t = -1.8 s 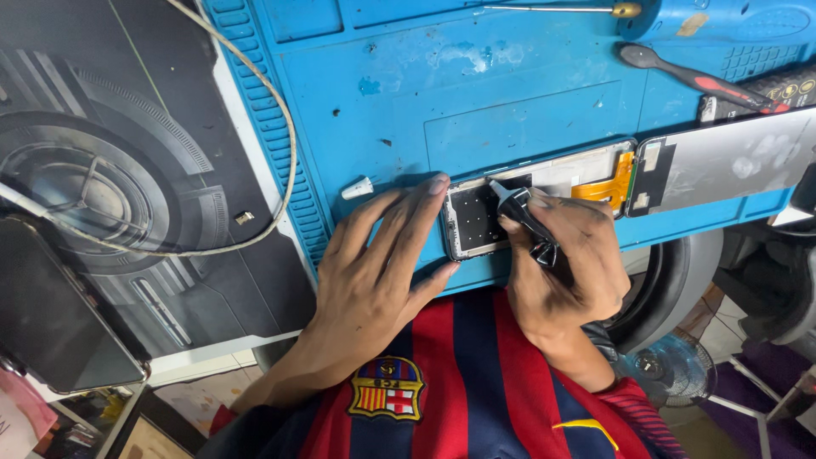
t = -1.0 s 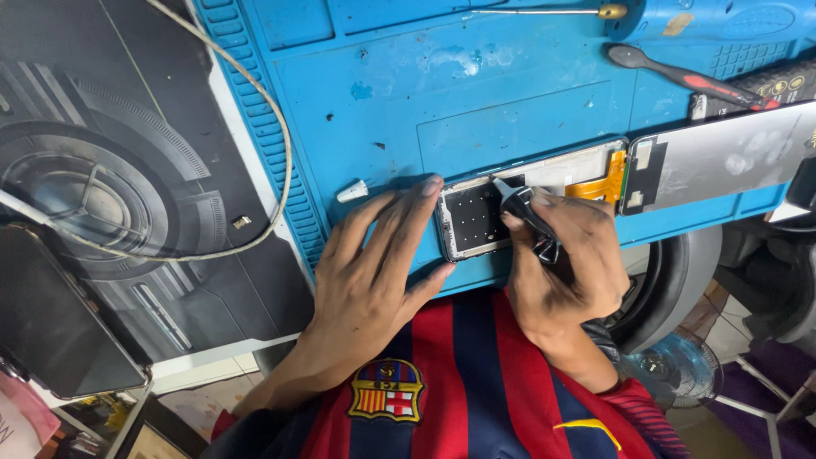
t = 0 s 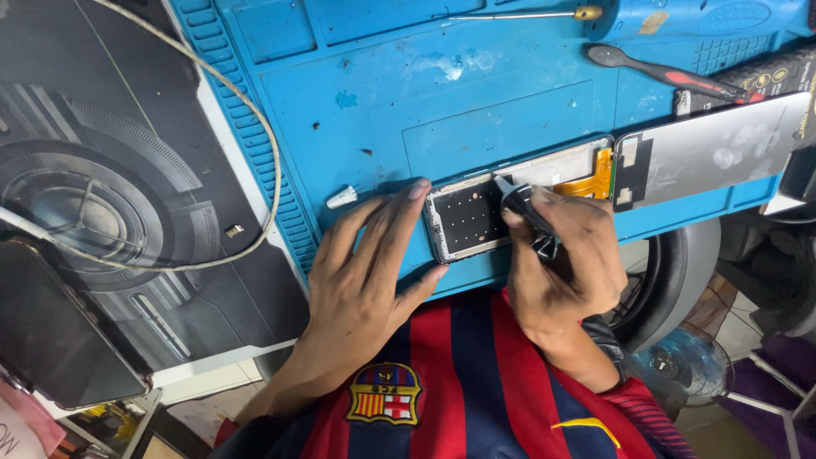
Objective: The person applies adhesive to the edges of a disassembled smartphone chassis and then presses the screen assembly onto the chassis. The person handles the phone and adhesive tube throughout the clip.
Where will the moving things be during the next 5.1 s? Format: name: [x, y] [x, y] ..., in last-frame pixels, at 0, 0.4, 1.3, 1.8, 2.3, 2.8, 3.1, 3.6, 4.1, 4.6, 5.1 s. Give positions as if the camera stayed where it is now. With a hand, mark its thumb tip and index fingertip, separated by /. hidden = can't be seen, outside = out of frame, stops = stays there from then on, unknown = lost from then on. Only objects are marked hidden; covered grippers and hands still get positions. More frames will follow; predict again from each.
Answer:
black adhesive tube with white nozzle: [528, 214] [536, 213] [545, 209] [548, 209] [552, 206] [562, 203] [563, 202] [563, 203] [572, 201] [584, 198] [579, 198]
right hand: [508, 207]/[536, 196] [513, 207]/[545, 193] [525, 204]/[555, 192] [531, 200]/[563, 191] [534, 197]/[567, 189] [540, 196]/[573, 187] [542, 195]/[573, 186] [547, 194]/[581, 185] [554, 192]/[586, 184] [562, 190]/[594, 184] [562, 190]/[596, 182]

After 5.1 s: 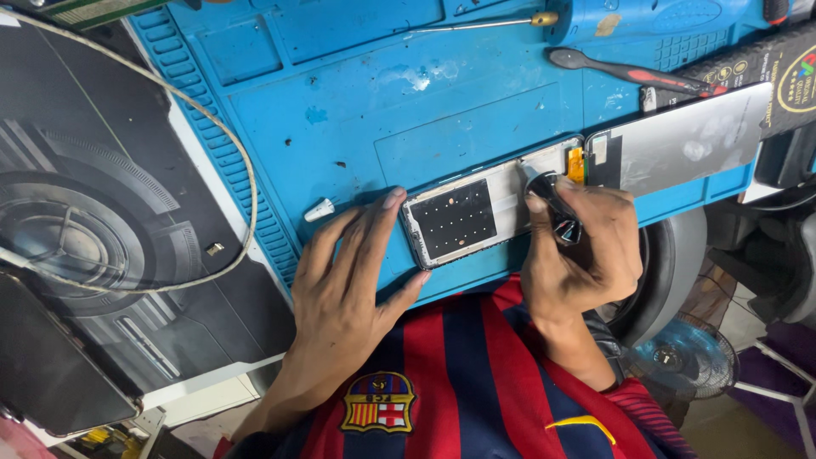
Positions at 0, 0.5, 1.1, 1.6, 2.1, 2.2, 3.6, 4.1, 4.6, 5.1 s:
black adhesive tube with white nozzle: [551, 199] [563, 197] [568, 196] [570, 194] [569, 193] [579, 193] [592, 185] [595, 181] [597, 179] [586, 183]
right hand: [535, 192]/[564, 182] [542, 189]/[571, 179] [548, 188]/[577, 180] [551, 187]/[581, 177] [553, 185]/[584, 177] [556, 183]/[588, 175] [571, 177]/[604, 170] [573, 175]/[605, 167] [574, 173]/[605, 165] [566, 176]/[600, 169]

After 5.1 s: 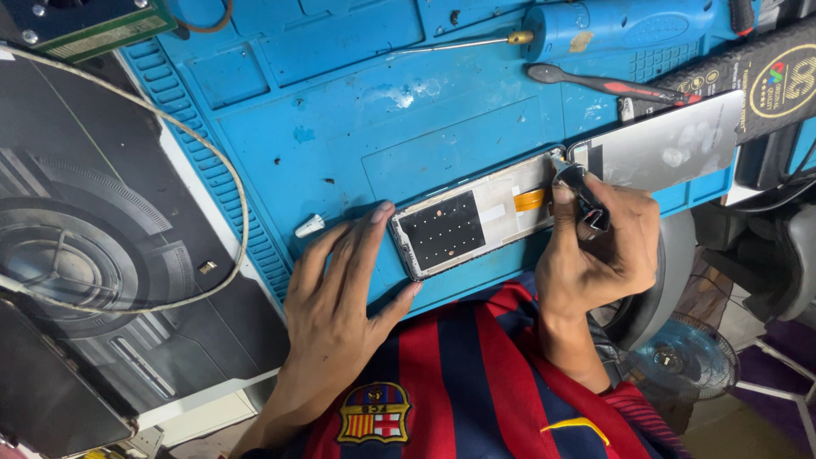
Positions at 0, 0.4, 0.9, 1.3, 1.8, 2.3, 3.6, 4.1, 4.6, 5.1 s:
black adhesive tube with white nozzle: [578, 189] [568, 195] [581, 188] [583, 186] [585, 185] [595, 189] outside outside outside outside
left hand: [418, 286]/[375, 214] [420, 287]/[376, 213] [417, 288]/[373, 216] [417, 288]/[373, 215] [417, 288]/[371, 216] [414, 284]/[372, 213] [488, 217]/[401, 121] [650, 258]/[815, 135] [653, 235]/outside [649, 238]/outside
right hand: [559, 182]/[591, 175] [548, 188]/[581, 179] [560, 182]/[591, 174] [561, 181]/[592, 173] [565, 181]/[594, 174] [575, 183]/[601, 181] outside/[772, 447] outside outside outside

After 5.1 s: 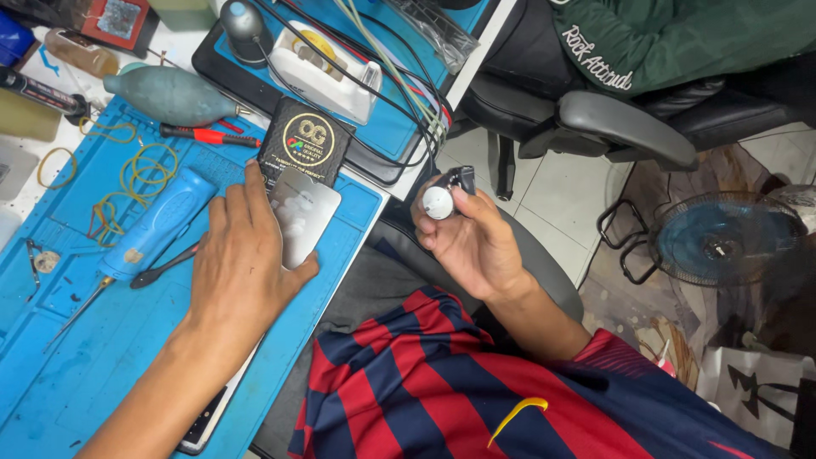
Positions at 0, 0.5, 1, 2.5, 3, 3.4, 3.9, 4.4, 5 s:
black adhesive tube with white nozzle: [447, 193] [438, 188] [366, 199] [251, 257] stops
smartphone screen assembly: [287, 229] [277, 237] [231, 279] [224, 400] stops
left hand: [314, 265]/[247, 165] [300, 269]/[239, 185] [269, 304]/[181, 231] [259, 406]/[122, 446] [257, 405]/[119, 444] [257, 404]/[120, 445] [257, 405]/[119, 446] stops
right hand: [461, 192]/[433, 192] [451, 187]/[425, 190] [376, 199]/[357, 201] [254, 264]/[231, 263] stops

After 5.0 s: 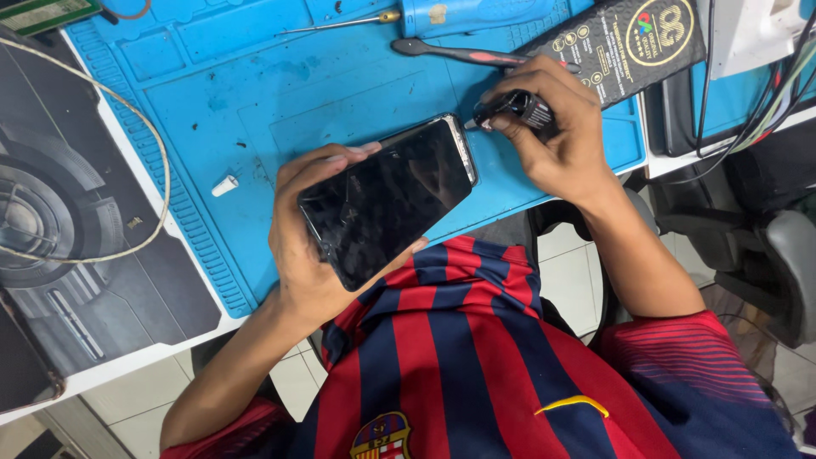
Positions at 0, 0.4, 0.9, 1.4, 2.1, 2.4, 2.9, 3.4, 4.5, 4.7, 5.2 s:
black adhesive tube with white nozzle: [510, 110] [503, 110] [496, 106] [499, 113] [495, 116] [497, 123] [498, 127] [497, 135] stops
smartphone screen assembly: [386, 203] [372, 202] stops
left hand: [426, 239]/[343, 160] [417, 243]/[332, 162] [411, 240]/[327, 161] [409, 238]/[330, 162] [409, 239]/[328, 160] [408, 240]/[327, 160] [410, 241]/[327, 162] stops
right hand: [495, 117]/[499, 97] [483, 113]/[491, 100] [478, 113]/[489, 101] [476, 116]/[488, 103] [475, 119]/[486, 104] [476, 126]/[484, 109] [477, 133]/[485, 115] [478, 139]/[484, 122] stops

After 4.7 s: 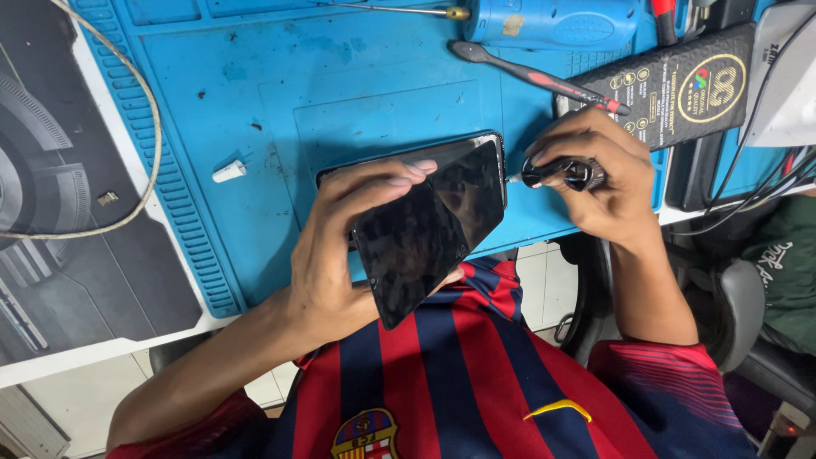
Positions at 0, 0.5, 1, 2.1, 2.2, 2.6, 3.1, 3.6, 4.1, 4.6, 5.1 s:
black adhesive tube with white nozzle: [558, 172] [560, 170] [560, 179] [556, 189] [556, 190] [558, 187] [555, 197] [555, 198] [552, 198] [555, 194] [558, 192]
right hand: [535, 175]/[544, 158] [536, 171]/[544, 153] [535, 178]/[542, 164] [531, 193]/[538, 176] [532, 193]/[538, 176] [535, 188]/[541, 172] [532, 198]/[537, 181] [534, 199]/[534, 185] [526, 203]/[532, 185] [533, 197]/[534, 179] [537, 195]/[542, 175]

